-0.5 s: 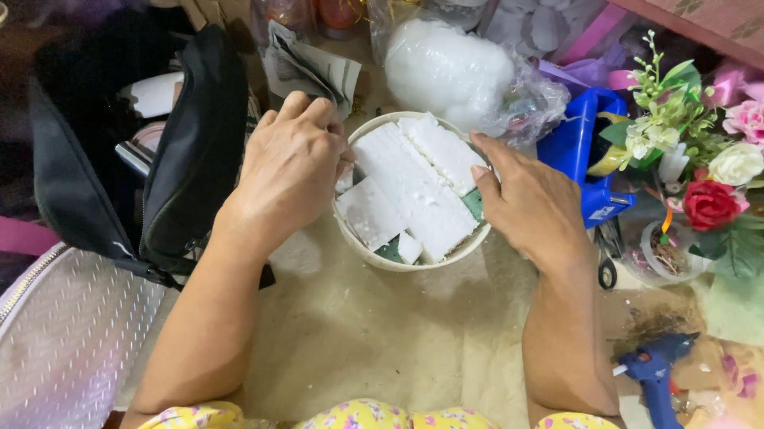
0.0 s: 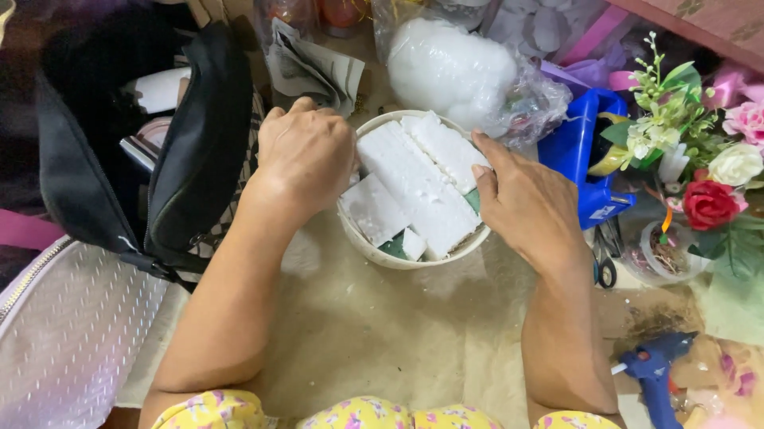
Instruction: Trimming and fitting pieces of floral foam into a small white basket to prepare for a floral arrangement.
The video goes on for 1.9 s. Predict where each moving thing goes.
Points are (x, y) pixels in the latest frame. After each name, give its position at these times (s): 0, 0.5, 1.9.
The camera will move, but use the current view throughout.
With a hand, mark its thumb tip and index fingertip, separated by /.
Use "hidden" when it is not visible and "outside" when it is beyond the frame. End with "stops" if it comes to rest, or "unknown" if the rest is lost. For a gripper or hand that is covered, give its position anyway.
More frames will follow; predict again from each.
small white basket filled with foam: (414, 189) (414, 191) (430, 214)
small white foam piece: (353, 176) (353, 171) (407, 153)
left hand: (340, 150)/(326, 170) (349, 155)/(339, 129) (482, 327)/(481, 236)
right hand: (483, 168)/(476, 132) (485, 171)/(478, 137) (496, 229)/(489, 214)

